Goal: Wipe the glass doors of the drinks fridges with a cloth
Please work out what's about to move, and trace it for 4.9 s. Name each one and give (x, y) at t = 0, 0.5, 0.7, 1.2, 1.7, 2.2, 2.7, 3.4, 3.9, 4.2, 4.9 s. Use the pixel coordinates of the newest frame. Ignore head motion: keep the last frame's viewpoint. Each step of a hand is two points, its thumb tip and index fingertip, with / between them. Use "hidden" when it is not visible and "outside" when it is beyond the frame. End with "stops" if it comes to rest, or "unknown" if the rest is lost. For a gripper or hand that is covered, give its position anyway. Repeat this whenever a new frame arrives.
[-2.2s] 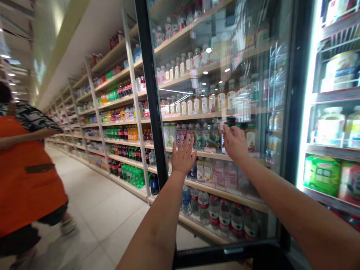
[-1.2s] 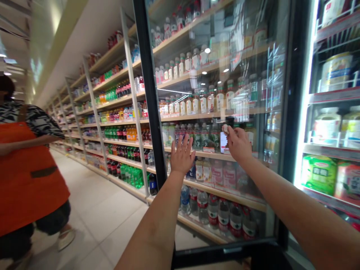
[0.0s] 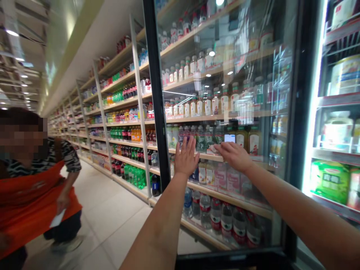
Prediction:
small crumpled white cloth: (214, 149) (232, 132) (222, 144) (231, 139) (228, 140) (214, 150) (214, 148) (214, 152) (232, 135) (216, 156) (210, 151)
left hand: (198, 153)/(195, 139) (198, 152)/(195, 139) (198, 152)/(194, 139) (199, 153)/(195, 139) (199, 150)/(196, 137) (199, 148)/(196, 135) (198, 148)/(195, 135) (196, 152)/(194, 140) (195, 158)/(191, 147) (196, 161)/(191, 149) (196, 161)/(192, 149)
right hand: (223, 151)/(215, 144) (232, 144)/(229, 135) (229, 150)/(223, 141) (235, 145)/(232, 136) (229, 152)/(226, 142) (220, 156)/(213, 148) (222, 153)/(213, 146) (225, 156)/(214, 149) (232, 152)/(229, 142) (225, 162)/(215, 155) (218, 160)/(208, 154)

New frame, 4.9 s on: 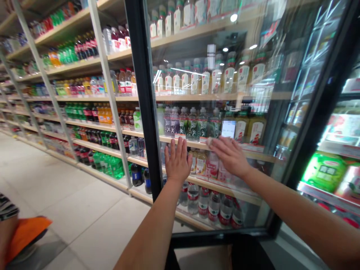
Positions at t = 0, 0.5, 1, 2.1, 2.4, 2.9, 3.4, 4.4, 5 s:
small crumpled white cloth: (210, 143) (235, 122) (214, 136) (217, 120) (207, 133) (254, 99) (213, 123) (257, 96) (241, 114)
left hand: (190, 154)/(185, 139) (190, 154)/(185, 139) (189, 154)/(184, 140) (190, 131)/(185, 115) stops
right hand: (220, 154)/(209, 147) (233, 142)/(231, 128) (225, 144)/(216, 134) (226, 132)/(215, 121) (222, 138)/(209, 131) (243, 120)/(243, 103) (226, 133)/(215, 123) (248, 119)/(250, 100) (247, 131)/(240, 118)

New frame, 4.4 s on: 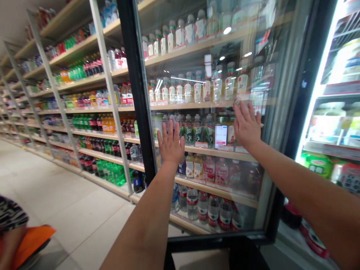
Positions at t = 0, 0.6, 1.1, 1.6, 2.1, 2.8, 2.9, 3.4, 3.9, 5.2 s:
small crumpled white cloth: (238, 105) (226, 121) (243, 108) (227, 130) (258, 114) (216, 126) (229, 106) (209, 112) (200, 131) (225, 121)
right hand: (233, 125)/(233, 109) (234, 136)/(225, 125) (240, 128)/(238, 112) (238, 139)/(229, 128) (253, 133)/(253, 118) (225, 138)/(214, 127) (229, 126)/(224, 109) (214, 130)/(207, 115) (211, 140)/(199, 130) (233, 136)/(224, 125)

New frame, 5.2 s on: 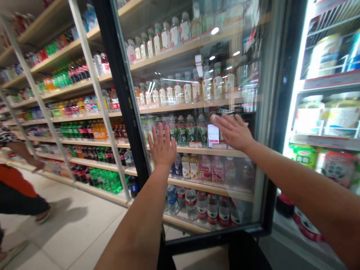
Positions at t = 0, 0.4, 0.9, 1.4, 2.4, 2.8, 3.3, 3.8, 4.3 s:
small crumpled white cloth: (214, 119) (207, 128) (218, 108) (188, 123) (191, 120) (184, 128) (171, 107) (188, 101) (206, 117)
left hand: (174, 139)/(168, 125) (174, 139)/(167, 125) (174, 139)/(167, 125) (201, 138)/(197, 120) (186, 130)/(198, 121) (178, 133)/(188, 126) (172, 117)/(178, 102) (191, 116)/(196, 98) (203, 126)/(217, 116)
right hand: (223, 133)/(213, 124) (216, 141)/(205, 132) (217, 128)/(212, 112) (190, 142)/(194, 121) (229, 129)/(234, 114) stops

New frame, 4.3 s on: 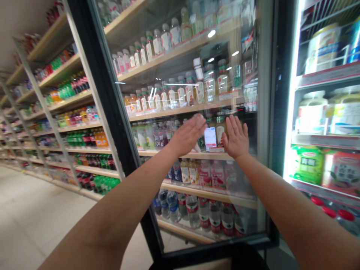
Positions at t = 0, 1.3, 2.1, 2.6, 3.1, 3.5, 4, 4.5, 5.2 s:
small crumpled white cloth: (197, 123) (166, 137) (207, 133) (188, 106) (168, 121) (158, 134) (173, 148) (185, 138) (202, 146)
left hand: (194, 132)/(207, 121) (164, 142)/(176, 133) (204, 141)/(216, 136) (189, 118)/(192, 100) (167, 132)/(176, 117) (157, 138)/(164, 123) (164, 152)/(177, 145) (177, 152)/(191, 146) (196, 155)/(206, 145)

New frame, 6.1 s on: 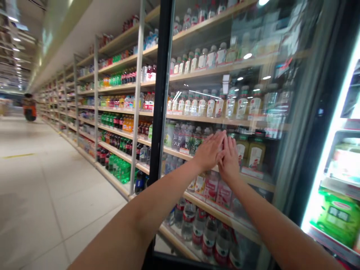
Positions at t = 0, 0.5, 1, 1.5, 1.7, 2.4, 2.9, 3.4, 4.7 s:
small crumpled white cloth: (234, 138) (224, 124) (207, 140) (219, 134) (238, 133) (276, 129) (262, 137) (250, 130) (208, 141)
left hand: (226, 151)/(226, 131) (192, 145)/(192, 130) (188, 146)/(183, 133) unknown
right hand: (218, 153)/(226, 137) (217, 142)/(218, 127) (212, 151)/(204, 141) (223, 147)/(215, 137) (234, 147)/(232, 133) (264, 143)/(270, 128) (251, 151)/(258, 136) (242, 143)/(244, 128) (214, 152)/(204, 143)

